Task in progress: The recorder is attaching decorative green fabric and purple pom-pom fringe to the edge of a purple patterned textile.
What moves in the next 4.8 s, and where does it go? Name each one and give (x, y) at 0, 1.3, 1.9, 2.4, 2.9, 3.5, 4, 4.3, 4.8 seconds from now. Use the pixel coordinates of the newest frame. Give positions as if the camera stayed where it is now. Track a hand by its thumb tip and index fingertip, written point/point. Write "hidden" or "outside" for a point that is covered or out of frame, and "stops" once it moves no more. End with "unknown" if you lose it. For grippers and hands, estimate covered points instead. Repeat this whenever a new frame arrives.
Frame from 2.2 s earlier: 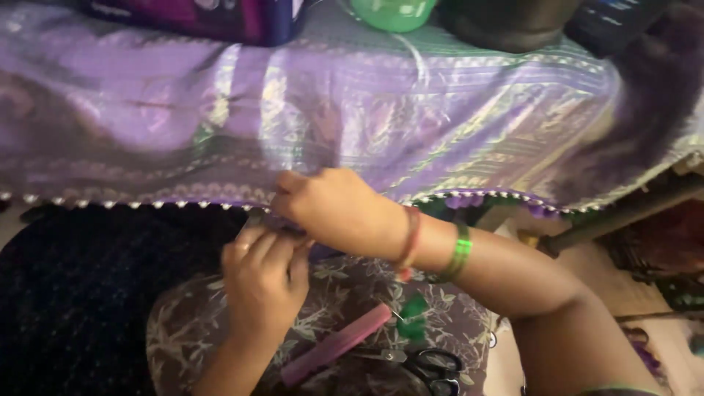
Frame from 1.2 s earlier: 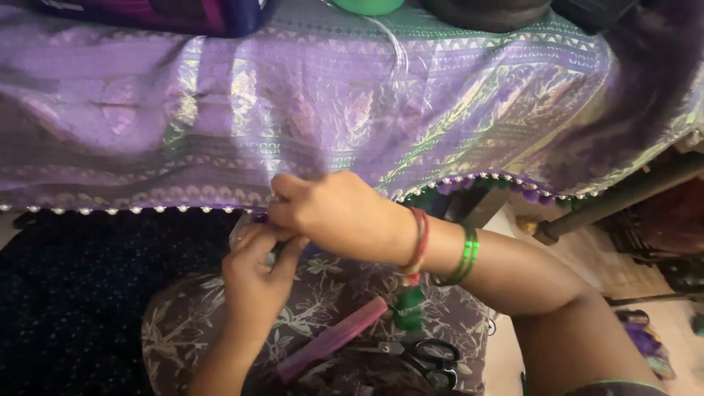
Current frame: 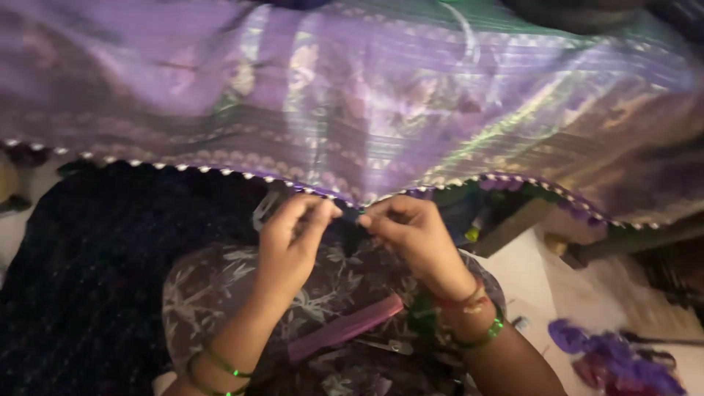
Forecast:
green silk thread bundle: (350, 229) (345, 235) (345, 238) (348, 224) (358, 228) (351, 238) (345, 247) (354, 230) (356, 232)
purple patterned saree with beaded edge: (357, 105) (325, 103) (319, 107) (321, 104) (327, 108) stops
left hand: (328, 206)/(329, 202) (319, 210)/(321, 218) (335, 220)/(333, 212) (341, 232)/(339, 229) (341, 246)/(339, 246) (350, 246)/(353, 236) (346, 234)/(343, 232) (348, 238)/(349, 234) (344, 247)/(343, 242)
right hand: (367, 223)/(364, 221) (361, 221)/(361, 219) (357, 227)/(360, 220) (361, 221)/(361, 213) (384, 230)/(375, 221) (377, 253)/(357, 235) (362, 240)/(342, 221) (375, 235)/(365, 224) (367, 209)/(365, 204)

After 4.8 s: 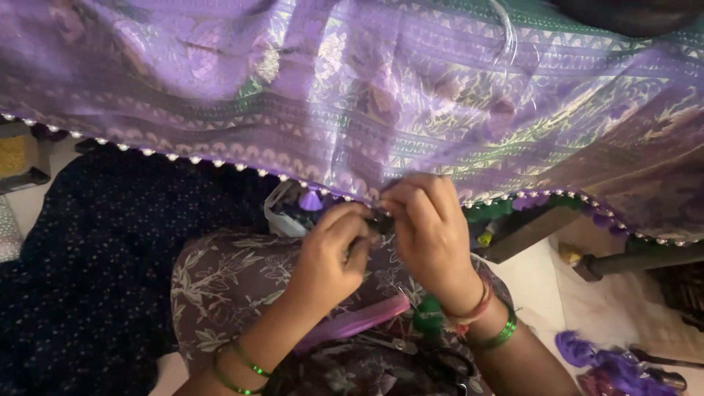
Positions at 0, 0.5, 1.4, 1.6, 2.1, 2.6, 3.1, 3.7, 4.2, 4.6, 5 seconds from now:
black-handled scissors: (411, 350) (411, 350) (411, 350) (411, 350) (411, 350) (411, 350) (411, 350) (411, 350) (411, 350) (411, 350) (455, 373)
green silk thread bundle: (381, 225) hidden hidden hidden (356, 240) hidden hidden (371, 234) (373, 216) (373, 230) (385, 200)
purple patterned saree with beaded edge: (363, 99) (368, 101) (368, 102) (362, 104) (355, 104) (358, 98) (359, 97) (362, 102) (372, 99) (385, 145) (396, 128)
left hand: (365, 240)/(365, 235) (371, 235)/(379, 218) (370, 222)/(366, 223) (375, 228)/(377, 222) (360, 222)/(359, 220) (365, 223)/(357, 215) (369, 229)/(368, 224) (360, 222)/(354, 218) (367, 233)/(364, 229) (364, 232)/(362, 231) (377, 211)/(372, 209)
right hand: (394, 203)/(394, 198) (389, 234)/(391, 228) (394, 232)/(393, 222) (395, 235)/(392, 225) (372, 225)/(368, 212) (390, 221)/(387, 206) (406, 227)/(407, 215) (401, 226)/(405, 225) (385, 241)/(385, 237) (438, 310)/(430, 303) outside/(482, 384)

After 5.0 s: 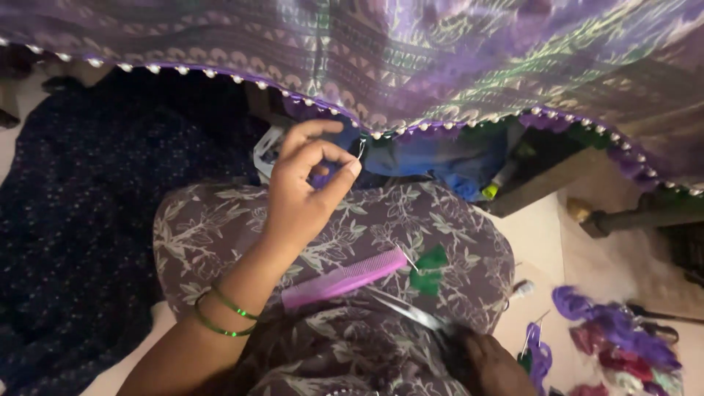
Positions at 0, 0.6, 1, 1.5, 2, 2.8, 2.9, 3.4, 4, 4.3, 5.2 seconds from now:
black-handled scissors: (438, 323) (411, 238) (415, 230) (423, 224) (412, 208) (463, 203) (450, 201) (389, 168) (417, 289) (358, 295) (358, 295)
green silk thread bundle: (362, 152) (342, 124) (330, 118) (349, 125) (351, 122) (355, 118) (351, 122) (342, 136) (275, 234) (257, 257) (349, 210)
purple patterned saree with beaded edge: (374, 61) outside outside outside outside outside outside outside (280, 2) stops
left hand: (353, 164)/(346, 162) (318, 137)/(311, 143) (309, 116)/(301, 121) (335, 128)/(347, 120) (333, 130)/(344, 124) (351, 124)/(358, 127) (347, 127)/(356, 133) (340, 135)/(351, 138) (282, 220)/(293, 232) (252, 282)/(267, 288) (375, 221)/(377, 184)
right hand: (472, 365)/(463, 332) (440, 296)/(433, 275) (438, 284)/(447, 275) (463, 274)/(460, 267) (452, 258)/(450, 250) (480, 254)/(498, 232) (462, 247)/(482, 219) (422, 212)/(456, 186) (454, 286)/(440, 274) (367, 247)/(351, 241) (360, 197)/(357, 185)

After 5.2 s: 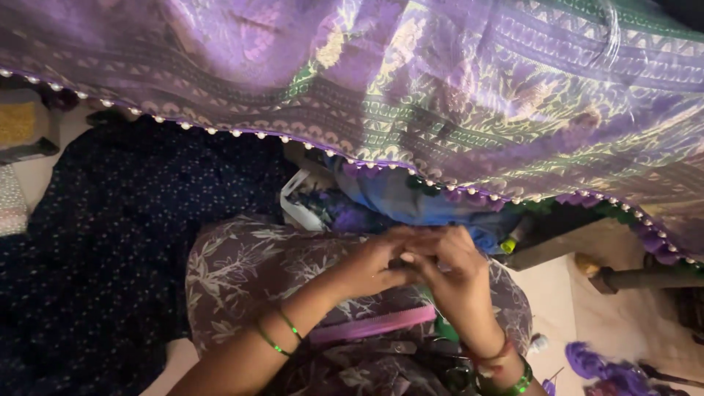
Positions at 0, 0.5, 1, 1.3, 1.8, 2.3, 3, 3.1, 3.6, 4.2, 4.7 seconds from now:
green silk thread bundle: (398, 264) (408, 241) (417, 221) (415, 222) (416, 228) (404, 228) (380, 229) (383, 233) (473, 148) (393, 262) (386, 222)
metal needle: hidden hidden hidden hidden hidden (424, 207) (423, 187) (420, 188) (644, 53) hidden hidden
purple patterned saree with beaded edge: (407, 88) (407, 88) (399, 92) (394, 91) (395, 97) (369, 104) (367, 86) (374, 83) (387, 80) (393, 85) (407, 77)
left hand: (420, 277)/(422, 241) (397, 217)/(393, 206) (394, 208)/(387, 197) (392, 210)/(390, 206) (393, 217)/(388, 219) (406, 212)/(407, 220) (387, 192)/(405, 186) (390, 188)/(410, 185) (393, 188)/(406, 187) (397, 215)/(403, 218) (377, 219)/(376, 219)
right hand: (412, 254)/(413, 243) (521, 252)/(522, 246) (422, 226)/(416, 224) (425, 229)/(419, 231) (421, 225)/(422, 229) (411, 224)/(409, 215) (439, 182)/(439, 175) (437, 180)/(438, 174) (674, 47)/(649, 56) (438, 303)/(422, 304) (407, 181)/(389, 183)

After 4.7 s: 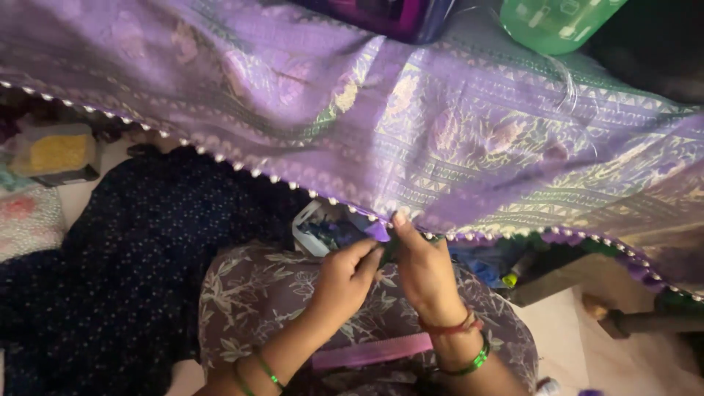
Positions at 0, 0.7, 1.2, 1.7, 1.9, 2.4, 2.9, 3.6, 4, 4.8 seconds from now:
pink comb: (373, 352) (373, 352) (356, 349) (466, 268) (476, 253) (472, 276) (472, 234) (518, 284) (486, 287) (328, 353)
green silk thread bundle: (388, 253) (393, 278) (409, 239) (376, 239) (370, 255) (384, 242) (381, 245) (390, 253) (372, 258) (389, 256)
purple patterned saree with beaded edge: (396, 132) (382, 147) (385, 135) (382, 115) (381, 120) (387, 121) (382, 115) (388, 132) (377, 128) (384, 135)
left hand: (380, 250)/(380, 250) (393, 230)/(397, 239) (394, 222)/(399, 238) (393, 212)/(400, 223) (394, 213)/(400, 224) (396, 213)/(399, 224) (394, 213)/(395, 222) (398, 230)/(404, 231) (389, 222)/(396, 228) (381, 251)/(374, 240)
right hand: (406, 216)/(391, 217) (402, 277)/(393, 276) (378, 358)/(363, 342) (471, 263)/(451, 241) (471, 259)/(450, 243) (462, 263)/(446, 257) (475, 248)/(452, 230) (485, 264)/(502, 262) (462, 283)/(472, 281) (402, 228)/(387, 238)

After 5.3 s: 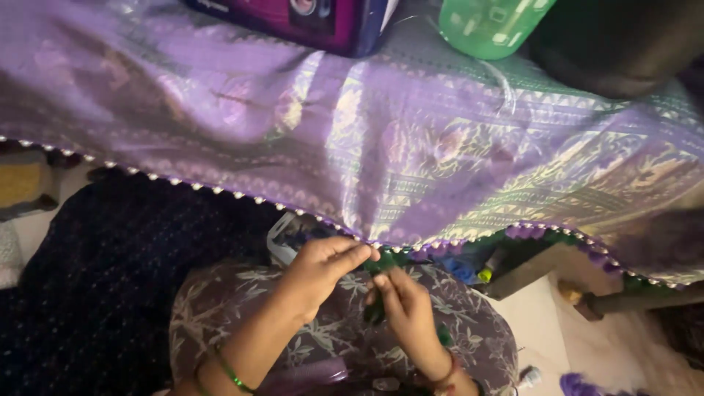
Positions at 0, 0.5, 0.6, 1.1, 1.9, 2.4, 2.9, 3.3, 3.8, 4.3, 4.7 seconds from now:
green silk thread bundle: (378, 288) (351, 264) (342, 288) (357, 258) hidden hidden (346, 269) (327, 243) (345, 260) (325, 252) (339, 244)
purple patterned saree with beaded edge: (357, 148) (348, 146) (353, 155) (355, 149) (352, 149) (351, 148) (366, 140) (360, 133) (369, 133) (366, 136) (376, 138)
left hand: (367, 252)/(376, 255) (364, 252)/(363, 248) (365, 252)/(366, 251) (357, 244)/(367, 246) (363, 246)/(374, 248) (359, 239)/(367, 241) (365, 253)/(364, 249) (350, 236)/(350, 231) (354, 242)/(360, 238) (350, 245)/(346, 236) (358, 243)/(357, 240)
right hand: (384, 275)/(375, 284) (510, 191)/(514, 201) (473, 231)/(467, 235) (453, 305)/(444, 306) (363, 299)/(351, 256) (361, 293)/(365, 267) (374, 229)/(361, 218) (357, 219)/(345, 209) (369, 244)/(369, 231) (362, 234)/(338, 222) (357, 240)/(355, 227)

